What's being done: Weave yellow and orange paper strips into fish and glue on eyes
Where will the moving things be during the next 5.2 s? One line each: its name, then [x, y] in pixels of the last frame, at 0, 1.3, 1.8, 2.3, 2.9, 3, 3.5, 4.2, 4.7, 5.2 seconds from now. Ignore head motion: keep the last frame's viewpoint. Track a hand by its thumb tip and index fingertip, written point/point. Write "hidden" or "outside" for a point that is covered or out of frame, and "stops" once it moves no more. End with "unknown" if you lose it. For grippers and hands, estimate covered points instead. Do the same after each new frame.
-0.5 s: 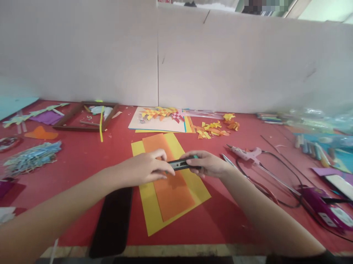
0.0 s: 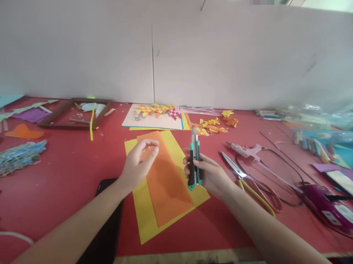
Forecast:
black and teal utility knife: [195, 161] [176, 174] [176, 174] [175, 170] [175, 169] [173, 170] [164, 150] [166, 157] [168, 169] [173, 167]
left hand: [157, 146]/[156, 144] [163, 156]/[161, 160] [161, 154]/[155, 163] [158, 152]/[154, 161] [157, 151]/[155, 158] [153, 147]/[149, 155] [136, 138]/[134, 142] [142, 141]/[139, 145] [150, 145]/[146, 154] [159, 150]/[156, 155]
right hand: [193, 161]/[187, 153] [178, 177]/[176, 176] [180, 178]/[182, 185] [179, 174]/[185, 184] [178, 172]/[183, 183] [180, 170]/[179, 180] [192, 163]/[190, 152] [199, 122]/[201, 130] [173, 175]/[170, 177] [179, 173]/[180, 177]

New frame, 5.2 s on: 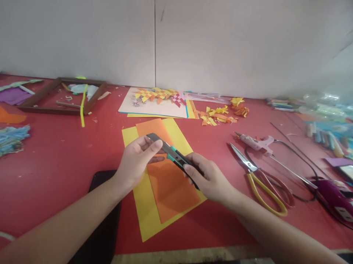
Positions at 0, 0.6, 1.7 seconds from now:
black and teal utility knife: [178, 159] [179, 165] [216, 169]
left hand: [163, 140]/[159, 146] [169, 146]/[165, 152] [184, 218]/[190, 178]
right hand: [184, 166]/[185, 170] [185, 168]/[183, 176] [207, 172]/[207, 171]

